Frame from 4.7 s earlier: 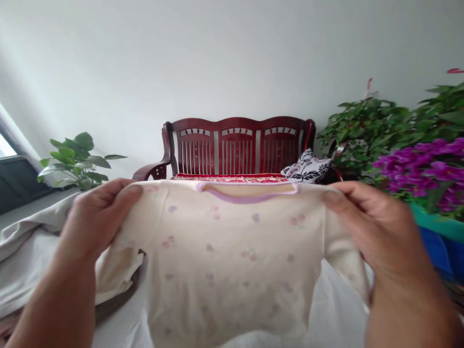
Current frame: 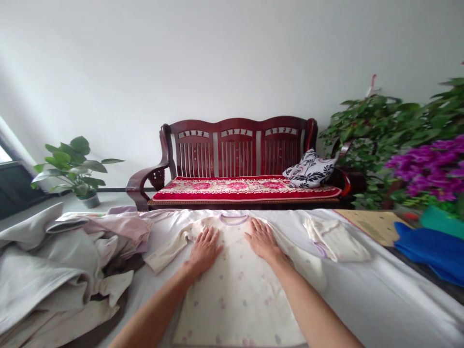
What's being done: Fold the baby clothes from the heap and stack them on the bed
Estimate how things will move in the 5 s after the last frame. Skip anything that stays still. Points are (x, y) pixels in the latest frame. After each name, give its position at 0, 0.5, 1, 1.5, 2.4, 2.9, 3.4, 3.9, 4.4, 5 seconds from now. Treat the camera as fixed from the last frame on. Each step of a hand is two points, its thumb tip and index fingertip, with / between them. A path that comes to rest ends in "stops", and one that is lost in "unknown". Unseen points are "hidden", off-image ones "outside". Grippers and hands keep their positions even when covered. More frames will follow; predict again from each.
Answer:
left hand: (220, 246)/(219, 233) (162, 250)/(160, 249) (148, 222)/(154, 215) (209, 232)/(208, 223) (217, 246)/(217, 234) (222, 254)/(222, 241) (222, 254)/(222, 241) (222, 254)/(223, 241) (223, 254)/(223, 240) (214, 290)/(217, 265)
right hand: (247, 233)/(251, 221) (246, 259)/(245, 244) (247, 259)/(245, 245) (248, 259)/(245, 245) (273, 243)/(266, 235) (318, 251)/(314, 247) (330, 230)/(329, 227) (262, 244)/(262, 231) (260, 246)/(262, 232) (256, 258)/(257, 242)

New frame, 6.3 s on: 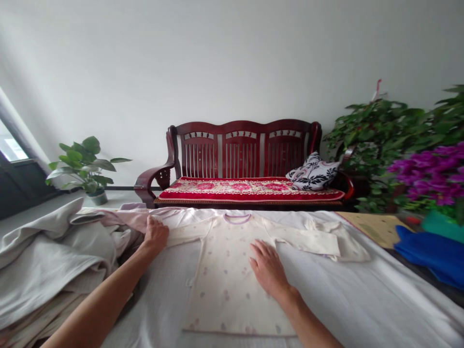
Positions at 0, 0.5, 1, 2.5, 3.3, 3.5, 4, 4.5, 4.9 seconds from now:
left hand: (164, 232)/(166, 232) (204, 225)/(204, 224) (196, 238)/(198, 227) (201, 234)/(205, 224) (212, 236)/(208, 226) (217, 228)/(217, 222) (219, 237)/(215, 224) (218, 238)/(220, 225) (220, 239)/(221, 229)
right hand: (255, 257)/(250, 245) (254, 257)/(249, 246) (252, 251)/(250, 244) (245, 219)/(243, 219) (252, 224)/(249, 215) (242, 226)/(239, 216) (240, 238)/(244, 226) (300, 235)/(298, 225) (334, 243)/(343, 239)

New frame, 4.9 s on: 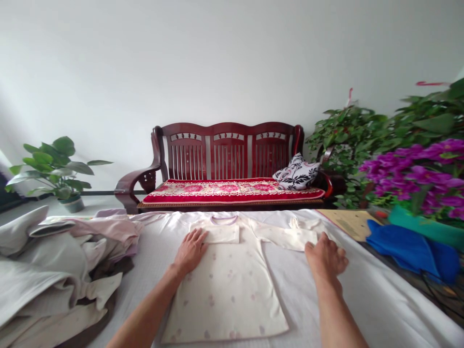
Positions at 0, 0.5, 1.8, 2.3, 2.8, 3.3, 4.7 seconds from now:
left hand: (207, 243)/(208, 233) (207, 243)/(208, 233) (226, 222)/(227, 223) (213, 225)/(210, 217) (212, 229)/(209, 219) (209, 232)/(211, 221) (225, 237)/(226, 226)
right hand: (314, 240)/(322, 235) (261, 224)/(262, 214) (275, 239)/(269, 229) (258, 238)/(257, 229) (264, 240)/(259, 238) (264, 241)/(260, 245) (226, 234)/(223, 225)

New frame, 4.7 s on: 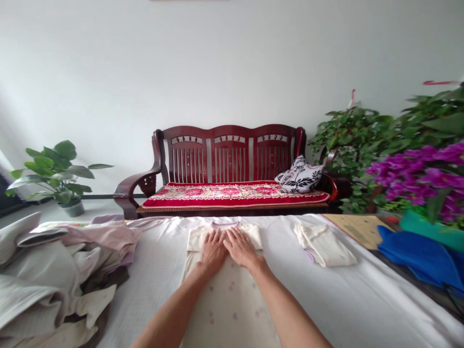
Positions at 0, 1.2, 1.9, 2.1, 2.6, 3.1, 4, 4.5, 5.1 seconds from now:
cream patterned baby shirt with purple collar: (228, 282) (228, 282) (226, 286) (226, 284) (225, 285) (225, 257) stops
left hand: (227, 244)/(227, 232) outside/(200, 323) outside outside (160, 340)/(166, 347) (180, 260)/(184, 259) (180, 271)/(187, 264) (215, 281)/(216, 260) (181, 281)/(187, 271)
right hand: (227, 240)/(225, 231) (251, 329)/(235, 298) (302, 343)/(275, 343) (295, 334)/(276, 340) (290, 334)/(277, 332) (268, 257)/(265, 259) (268, 256)/(268, 250) (228, 284)/(229, 261) (263, 269)/(256, 257)

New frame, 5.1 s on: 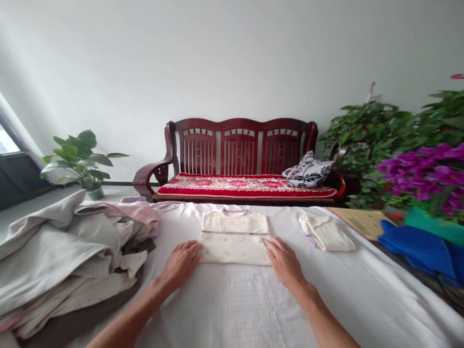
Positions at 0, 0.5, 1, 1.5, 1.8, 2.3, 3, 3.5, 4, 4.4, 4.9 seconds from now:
cream patterned baby shirt with purple collar: (235, 238) (235, 237) (235, 237) (236, 238) (235, 237) (235, 237) (235, 237) (236, 237) (236, 228) (236, 222) (237, 229)
left hand: (198, 253)/(203, 246) (202, 235)/(202, 234) (200, 235)/(201, 236) (204, 237)/(208, 231) (214, 256)/(217, 240) (197, 260)/(209, 248) (193, 254)/(206, 248) (197, 251)/(206, 247) (203, 230)/(207, 229) (207, 214)/(207, 220) (208, 226)/(207, 226)
right hand: (269, 249)/(263, 240) (271, 240)/(266, 236) (271, 237)/(269, 239) (268, 236)/(264, 230) (258, 257)/(256, 239) (279, 263)/(262, 252) (282, 254)/(264, 245) (279, 250)/(264, 243) (273, 235)/(265, 230) (265, 216)/(263, 220) (267, 225)/(265, 225)

